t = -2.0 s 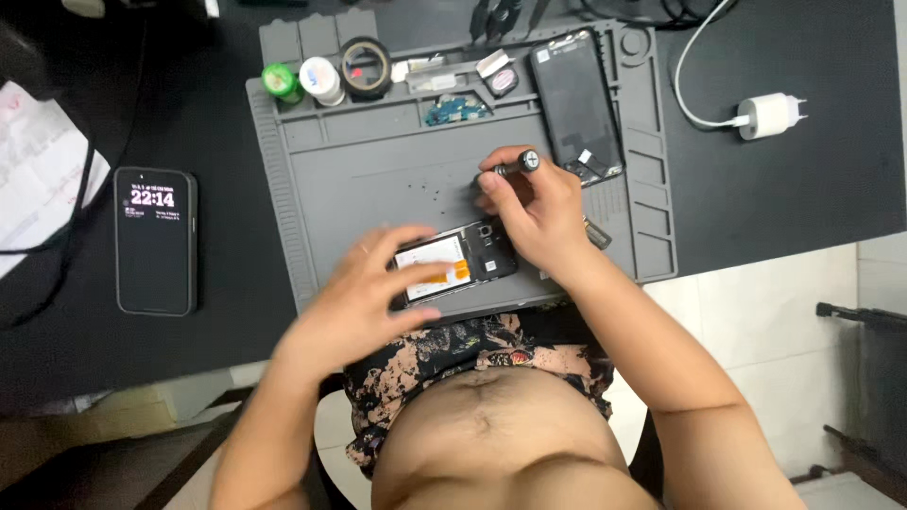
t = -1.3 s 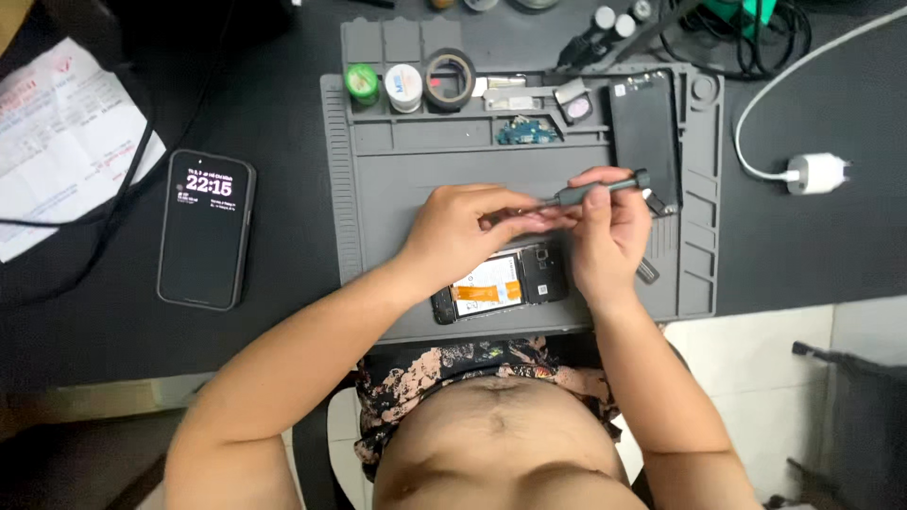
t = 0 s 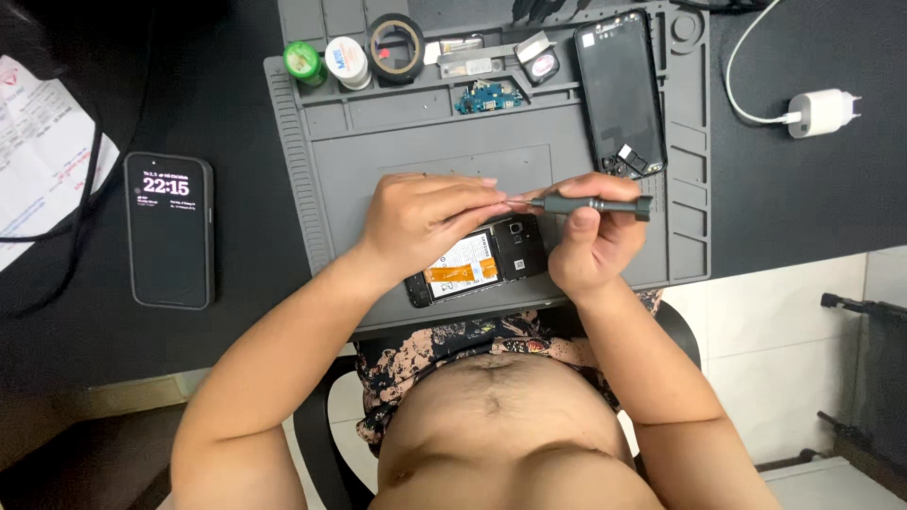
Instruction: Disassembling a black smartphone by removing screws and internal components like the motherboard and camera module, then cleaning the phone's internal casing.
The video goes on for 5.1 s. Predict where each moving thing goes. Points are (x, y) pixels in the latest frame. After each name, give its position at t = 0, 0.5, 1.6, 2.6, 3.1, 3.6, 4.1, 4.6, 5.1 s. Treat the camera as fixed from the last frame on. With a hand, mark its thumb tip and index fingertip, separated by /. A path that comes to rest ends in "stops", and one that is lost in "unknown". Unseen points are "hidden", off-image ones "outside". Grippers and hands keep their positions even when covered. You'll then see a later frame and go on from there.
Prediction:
gray precision screwdriver: (584, 205) (577, 212) (549, 245) (529, 243) hidden hidden hidden (631, 153) (560, 191)
left hand: (493, 205)/(502, 204) (489, 203)/(497, 204) (447, 167)/(427, 205) (454, 172)/(459, 183) (440, 162)/(447, 164) (443, 169)/(425, 179) (457, 184)/(459, 194) (454, 175)/(463, 165) (475, 188)/(475, 190)
right hand: (584, 211)/(559, 194) (571, 214)/(558, 197) (537, 245)/(538, 234) (507, 238)/(511, 226) (486, 235)/(518, 231) (481, 232)/(532, 239) (495, 232)/(525, 233) (597, 150)/(598, 142) (532, 201)/(531, 181)

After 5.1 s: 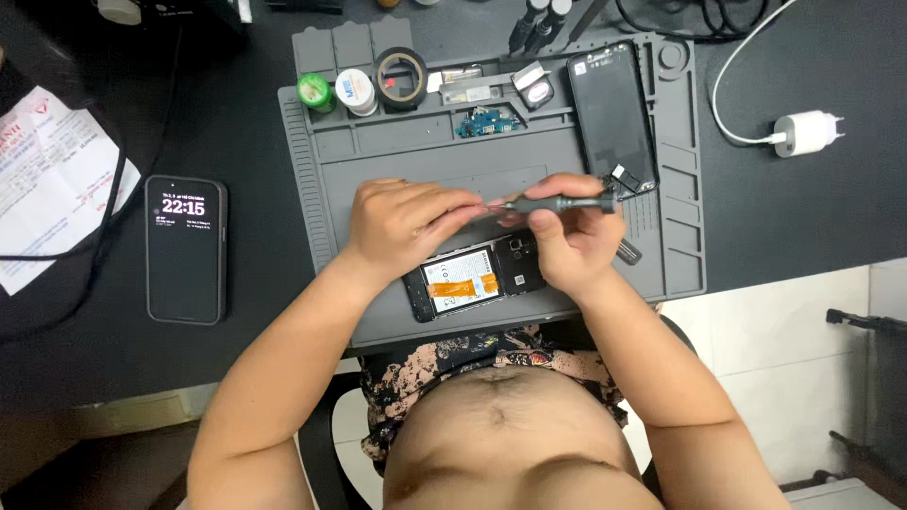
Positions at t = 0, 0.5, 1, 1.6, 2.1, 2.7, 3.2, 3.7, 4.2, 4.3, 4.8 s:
gray precision screwdriver: (558, 204) (552, 212) (542, 203) (561, 229) (545, 241) hidden hidden (526, 169) (522, 171) (517, 175) (549, 165)
left hand: (477, 202)/(478, 204) (478, 203)/(478, 208) (481, 209)/(484, 205) (466, 194)/(471, 188) (463, 191)/(471, 185) (460, 196)/(457, 193) (446, 179)/(447, 185) (427, 158)/(422, 114) (448, 168)/(439, 121) (447, 167)/(447, 133) (487, 206)/(483, 190)
right hand: (532, 214)/(531, 195) (516, 214)/(522, 201) (503, 205)/(511, 192) (538, 231)/(540, 227) (519, 237)/(525, 230) (499, 248)/(532, 231) (514, 252)/(553, 246) (503, 176)/(509, 163) (501, 184)/(505, 172) (497, 187)/(499, 176) (540, 166)/(537, 158)

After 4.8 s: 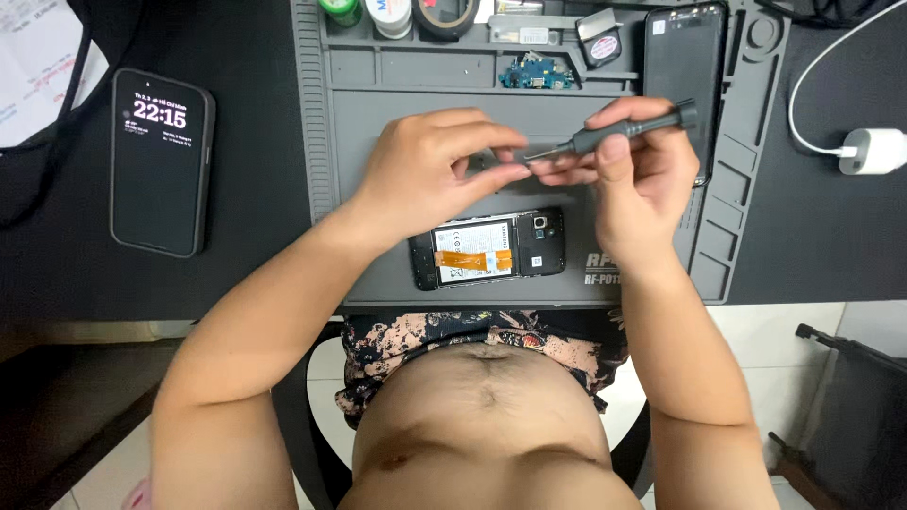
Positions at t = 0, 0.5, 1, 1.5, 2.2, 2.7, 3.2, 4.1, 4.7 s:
gray precision screwdriver: (612, 135) (609, 138) (615, 149) (620, 169) (616, 173) (603, 173) (583, 268) (568, 297) hidden
left hand: (525, 171)/(523, 151) (525, 174)/(533, 168) (527, 180)/(528, 175) (525, 188)/(527, 177) (526, 190)/(525, 178) (527, 179)/(531, 160) (505, 149)/(504, 144) (510, 156)/(508, 156) (506, 159)/(509, 155)
right hand: (605, 135)/(595, 124) (595, 146)/(588, 131) (599, 158)/(593, 141) (603, 184)/(599, 158) (598, 183)/(597, 160) (568, 178)/(575, 157) (569, 268)/(581, 254) (548, 293)/(549, 281) (554, 301)/(541, 286)

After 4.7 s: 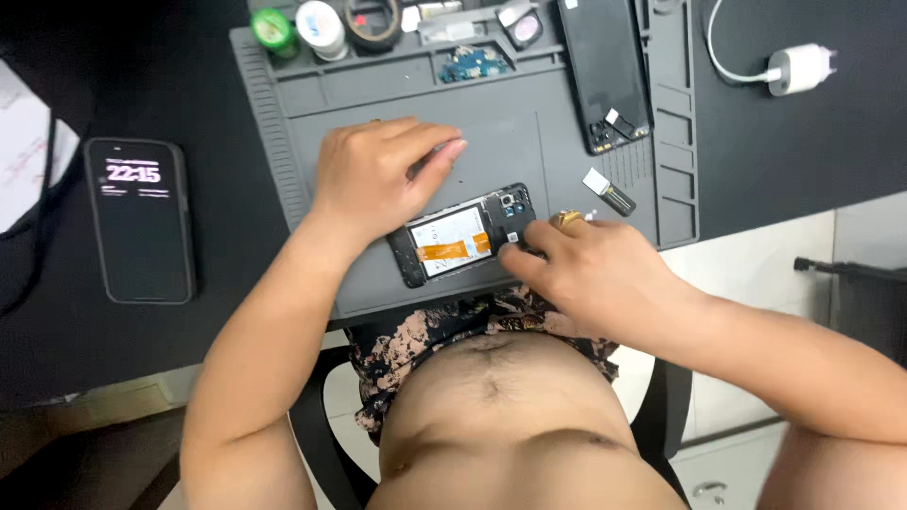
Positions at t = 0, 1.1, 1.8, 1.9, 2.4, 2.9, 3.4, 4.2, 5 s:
gray precision screwdriver: hidden hidden hidden (546, 192) (517, 114) (525, 117) (526, 136) (527, 140) (598, 188)
left hand: (456, 146)/(458, 142) (434, 114)/(436, 116) (412, 103)/(416, 101) (406, 101)/(413, 97) (429, 122)/(431, 123) (463, 158)/(446, 131) (470, 159)/(465, 152) (469, 159)/(468, 155) (472, 158)/(462, 112)
right hand: (533, 269)/(517, 258) (547, 262)/(549, 286) (504, 279)/(491, 261) (493, 200)/(501, 187) (493, 118)/(495, 116) (510, 125)/(513, 111) (517, 147)/(514, 125) (516, 151)/(513, 131) (581, 193)/(582, 182)

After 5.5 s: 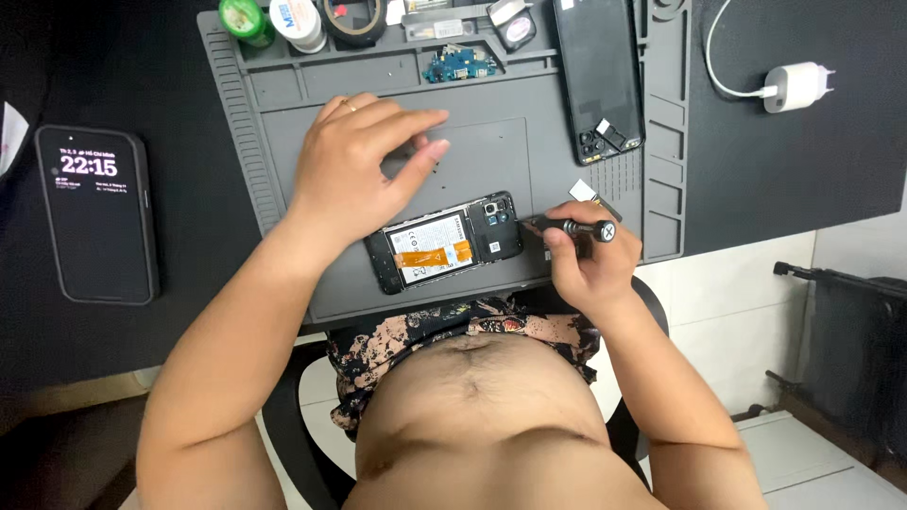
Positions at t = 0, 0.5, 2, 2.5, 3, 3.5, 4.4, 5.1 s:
gray precision screwdriver: (570, 227) (568, 231) (530, 218) (528, 224) (559, 226) (563, 223) (599, 415) (514, 155)
left hand: (441, 141)/(445, 122) (441, 141)/(445, 122) (434, 149)/(438, 132) (435, 149)/(436, 135) (435, 140)/(435, 132) (536, 167)/(506, 129) (470, 153)/(465, 162) (402, 117)/(405, 134)
right hand: (555, 228)/(563, 217) (535, 228)/(533, 212) (519, 228)/(571, 215) (526, 237)/(560, 220) (535, 233)/(544, 227) (574, 230)/(545, 203) (567, 433)/(589, 442) (498, 150)/(483, 147)

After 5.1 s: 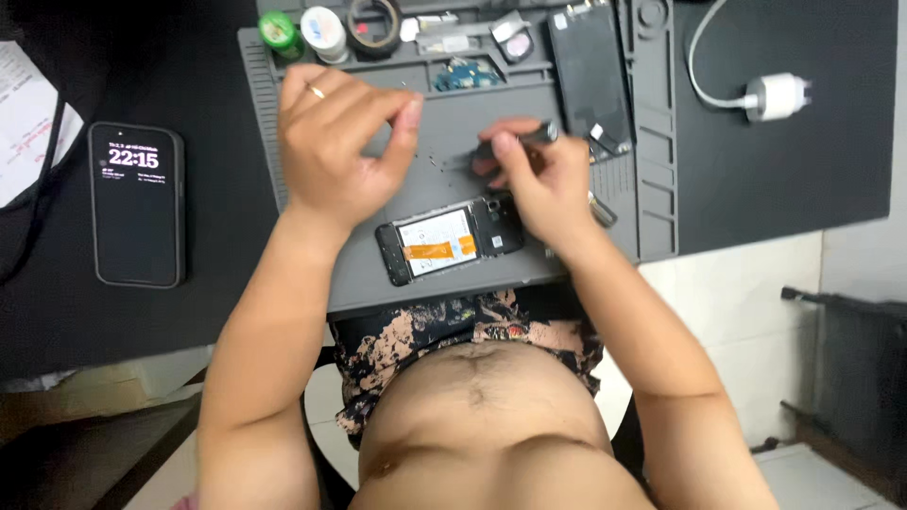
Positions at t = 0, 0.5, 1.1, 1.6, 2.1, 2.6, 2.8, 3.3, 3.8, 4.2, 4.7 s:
gray precision screwdriver: (513, 144) (499, 147) (550, 130) (557, 131) (558, 134) (556, 139) (557, 140) (551, 142) (572, 221) (565, 233) (560, 235)
left hand: (412, 96)/(414, 115) (438, 120)/(439, 81) (497, 166)/(488, 158) (493, 160)/(489, 155) (489, 162)/(483, 156) (490, 167)/(484, 159) (488, 168)/(482, 160) (491, 167)/(480, 163) (473, 151)/(474, 152) stops
right hand: (498, 139)/(484, 139) (494, 142)/(481, 140) (570, 123)/(537, 125) (573, 127)/(536, 135) (574, 131)/(537, 134) (576, 134)/(534, 137) (572, 136)/(535, 140) (565, 141)/(535, 138) (577, 215)/(553, 213) (558, 230)/(548, 224) (536, 237)/(529, 223)

